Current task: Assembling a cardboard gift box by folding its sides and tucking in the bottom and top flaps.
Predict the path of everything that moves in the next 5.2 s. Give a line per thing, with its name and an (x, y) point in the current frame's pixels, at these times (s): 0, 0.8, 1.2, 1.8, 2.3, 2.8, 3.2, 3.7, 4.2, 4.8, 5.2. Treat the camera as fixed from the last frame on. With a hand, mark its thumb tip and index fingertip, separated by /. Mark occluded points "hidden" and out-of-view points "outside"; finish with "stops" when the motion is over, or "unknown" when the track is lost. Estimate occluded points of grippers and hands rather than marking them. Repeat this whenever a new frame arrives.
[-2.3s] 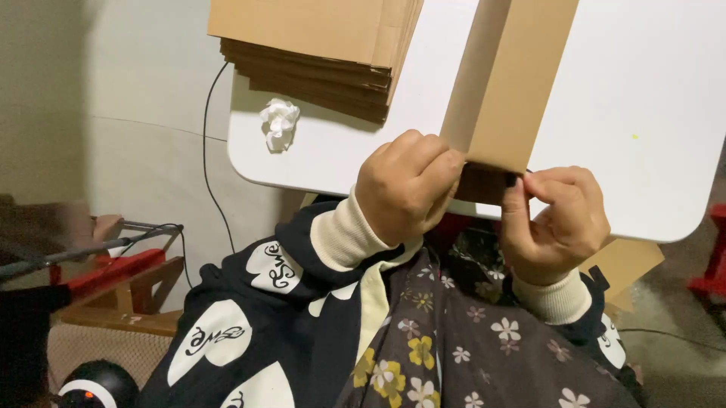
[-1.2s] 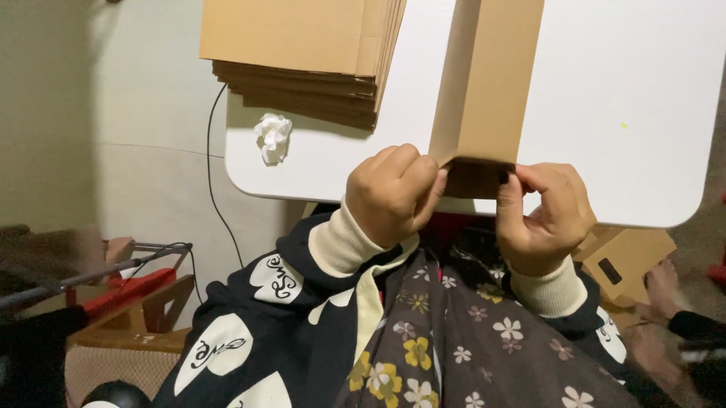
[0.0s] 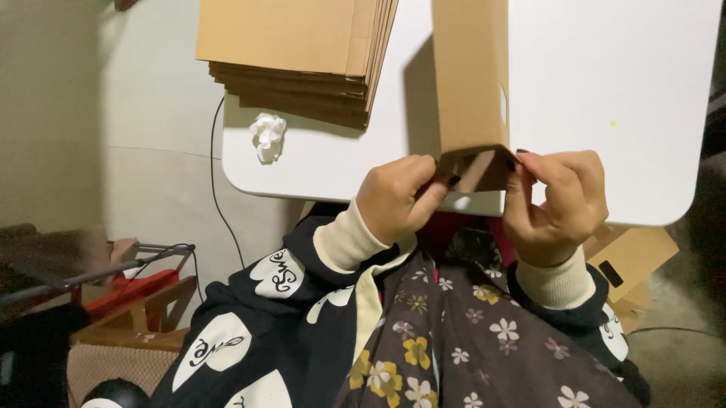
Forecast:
brown cardboard gift box with window: (471, 79) (451, 67) (470, 69) (490, 85) (499, 90) (489, 86) (479, 82) (489, 87) (482, 77) (486, 70) (477, 76)
left hand: (440, 183)/(421, 189) (462, 166)/(452, 164) (465, 166)/(466, 170) (401, 148)/(403, 158) (407, 179)/(401, 171) (443, 206)/(433, 173) (452, 188)/(442, 172) (447, 174)/(443, 157) (455, 176)/(464, 136) (460, 166)/(476, 144) (457, 166)/(463, 152)
right hand: (526, 157)/(527, 155) (506, 166)/(497, 175) (497, 169)/(493, 179) (506, 218)/(505, 173) (450, 230)/(532, 147) (450, 233)/(497, 160) (493, 202)/(523, 165) (509, 178)/(513, 173) (489, 177)/(513, 159) (485, 172)/(494, 159) (480, 168)/(497, 149)

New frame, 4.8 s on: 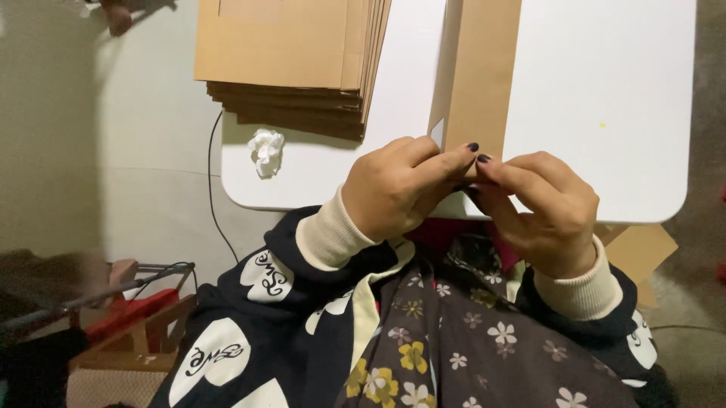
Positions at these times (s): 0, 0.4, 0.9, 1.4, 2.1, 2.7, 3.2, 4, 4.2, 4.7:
brown cardboard gift box with window: (474, 79) (465, 85) (464, 93) (467, 99) (463, 92) (462, 91) (461, 87) (455, 83) (476, 74) (460, 87)
left hand: (454, 173)/(469, 150) (451, 173)/(457, 159) (459, 196)/(448, 139) (449, 182)/(432, 171) (427, 173)/(424, 169) (426, 175)/(426, 171) (426, 174)/(413, 191) (409, 145)/(401, 119) (468, 242)/(473, 222) (458, 162)/(462, 148)
right hand: (480, 177)/(487, 165) (475, 173)/(489, 155) (493, 184)/(498, 174) (493, 188)/(503, 184) (491, 176)/(494, 178) (496, 174)/(499, 171) (495, 174)/(490, 180) (492, 167)/(509, 143) (510, 166)/(523, 153) (484, 173)/(499, 153)

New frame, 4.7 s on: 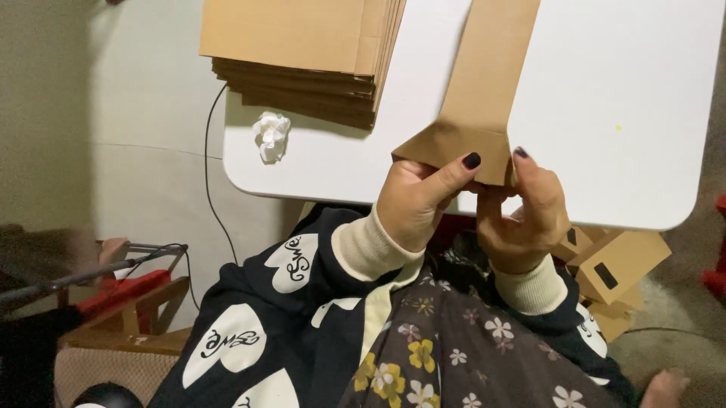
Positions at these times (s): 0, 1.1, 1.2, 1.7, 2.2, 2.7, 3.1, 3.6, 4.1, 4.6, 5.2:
brown cardboard gift box with window: (485, 79) (501, 92) (500, 93) (495, 94) (498, 95) (512, 96) (501, 77) (482, 76) (484, 82) stops
left hand: (479, 158)/(482, 144) (477, 184)/(484, 157) (475, 180)/(480, 151) (478, 194)/(484, 157) (478, 194)/(483, 157) (456, 210)/(452, 182) (461, 170)/(460, 168) (468, 169)/(493, 150) (471, 174)/(488, 150) (454, 175)/(448, 172) (450, 175)/(444, 163)
right hand: (502, 171)/(521, 151) (496, 184)/(501, 156) (487, 178)/(501, 158) (500, 177)/(507, 172) (508, 178)/(509, 182) (514, 187)/(553, 165) (503, 174)/(520, 171) (503, 174)/(519, 162) (529, 173)/(522, 170) (523, 173)/(520, 177) (504, 178)/(513, 178)

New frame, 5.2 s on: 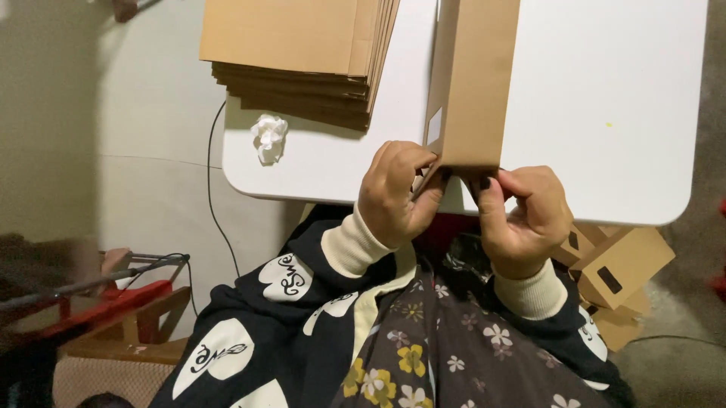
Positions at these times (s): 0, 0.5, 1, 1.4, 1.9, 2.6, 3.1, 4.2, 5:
brown cardboard gift box with window: (472, 82) (472, 81) (477, 76) (476, 74) (474, 75) (499, 86) (479, 98) (475, 99) (476, 90)
left hand: (439, 171)/(432, 159) (479, 170)/(494, 145) (483, 162)/(492, 162) (487, 158)/(511, 145) (477, 172)/(489, 160) (437, 190)/(443, 185) (412, 171)/(421, 135) (432, 173)/(439, 133) (425, 161)/(439, 150)
right hand: (493, 173)/(502, 173) (494, 179)/(505, 171) (494, 178)/(503, 177) (494, 180)/(505, 176) (490, 182)/(497, 177) (478, 160)/(488, 172) (491, 226)/(525, 163) (479, 183)/(505, 147) (482, 177)/(485, 163)

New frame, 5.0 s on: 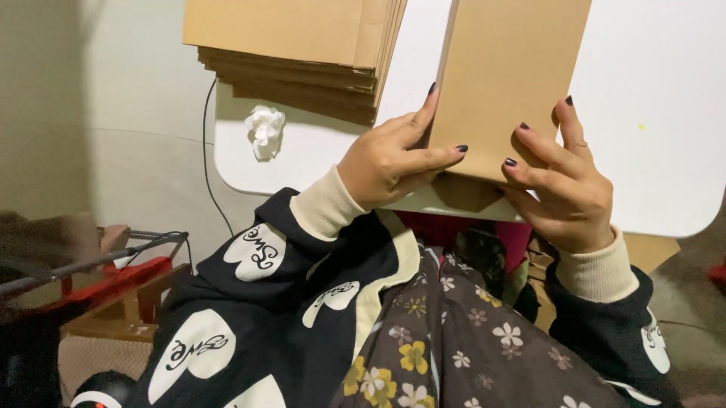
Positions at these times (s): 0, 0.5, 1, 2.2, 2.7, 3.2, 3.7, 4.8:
brown cardboard gift box with window: (507, 85) (506, 87) (509, 89) (492, 118) (491, 112) (541, 111) (472, 130) (463, 125)
left hand: (443, 163)/(460, 152) (475, 171)/(483, 163) (469, 171)/(491, 156) (437, 196)/(454, 184) (464, 212)/(439, 153) (429, 192)/(420, 154) (405, 232)/(434, 188) (424, 223)/(442, 193)
right hand: (504, 182)/(511, 169) (505, 174)/(508, 172) (511, 176)/(511, 169) (508, 230)/(551, 164) (493, 209)/(526, 179) (456, 214)/(452, 208) (468, 242)/(476, 187) (467, 216)/(472, 199)

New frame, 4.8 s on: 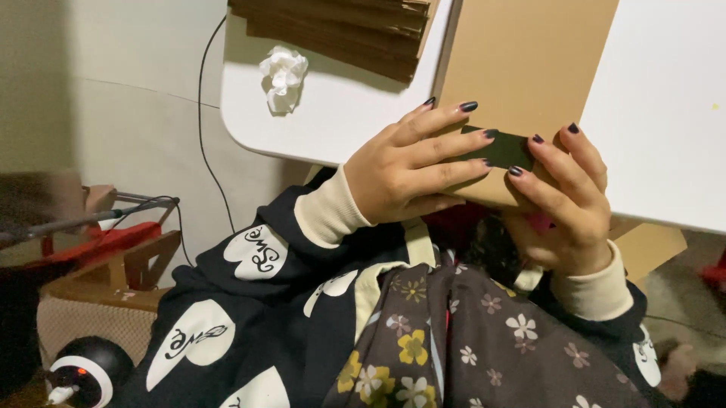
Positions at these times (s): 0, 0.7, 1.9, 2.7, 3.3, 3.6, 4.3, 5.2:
brown cardboard gift box with window: (520, 88) (517, 77) (536, 86) (538, 90) (541, 86) (551, 81) (553, 74) (556, 62)
left hand: (461, 200)/(484, 167) (447, 192)/(444, 188) (443, 176)/(450, 171) (457, 171)/(456, 171) (475, 182)/(472, 179) (482, 172)/(477, 176) (468, 150)/(509, 126) (436, 161)/(491, 120)
right hand: (506, 197)/(517, 177) (503, 203)/(506, 192) (536, 201)/(538, 196) (548, 179)/(546, 187) (531, 177)/(528, 186) (527, 176)/(526, 187) (563, 185)/(532, 163) (490, 160)/(510, 154)

